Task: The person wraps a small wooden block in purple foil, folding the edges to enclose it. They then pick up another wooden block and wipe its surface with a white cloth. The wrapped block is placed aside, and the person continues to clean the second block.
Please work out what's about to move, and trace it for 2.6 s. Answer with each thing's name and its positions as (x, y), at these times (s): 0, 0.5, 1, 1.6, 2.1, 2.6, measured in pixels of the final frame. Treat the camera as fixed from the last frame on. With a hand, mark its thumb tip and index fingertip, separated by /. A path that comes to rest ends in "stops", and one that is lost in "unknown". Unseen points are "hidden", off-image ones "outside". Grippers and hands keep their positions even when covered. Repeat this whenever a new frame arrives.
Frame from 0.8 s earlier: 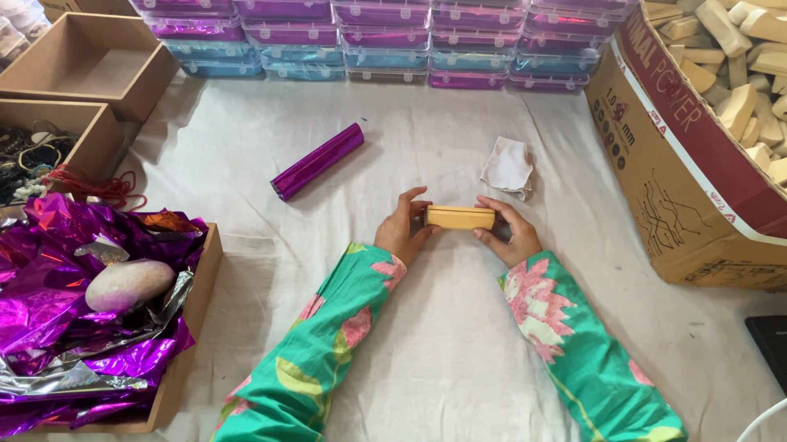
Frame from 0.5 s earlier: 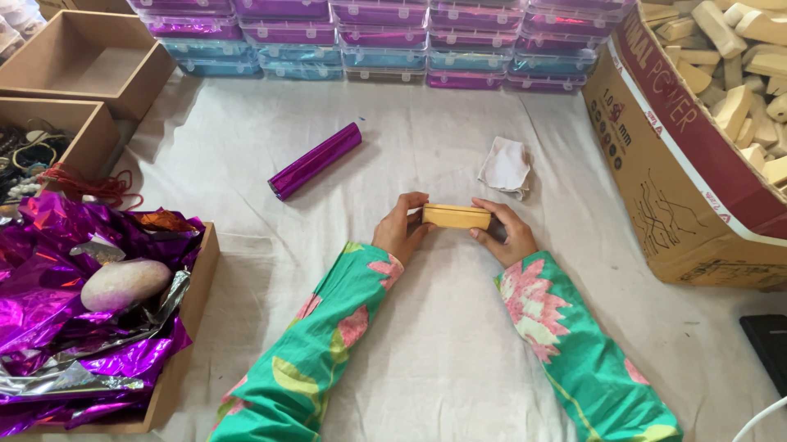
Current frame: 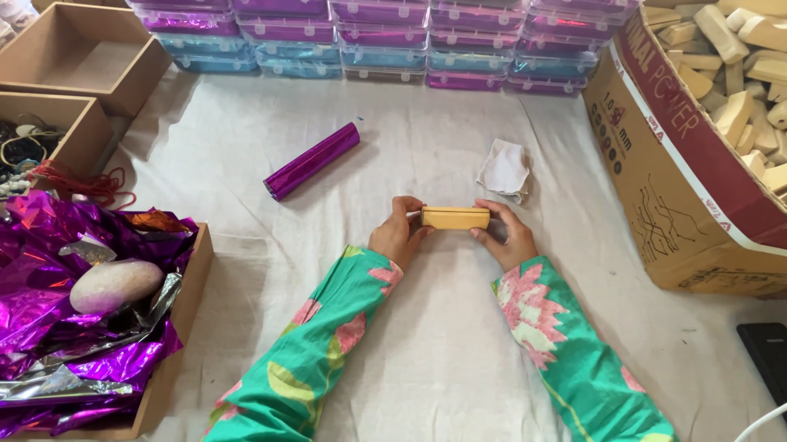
left hand: (430, 228)/(414, 204) (428, 229)/(415, 197) (432, 230)/(412, 197) (412, 235)/(391, 215) (46, 228)/(26, 234) (59, 265)/(26, 260)
right hand: (474, 231)/(481, 202) (476, 233)/(480, 201) (500, 204)/(519, 176) (500, 206)/(501, 191) (293, 213)/(276, 199) (382, 146)/(370, 127)

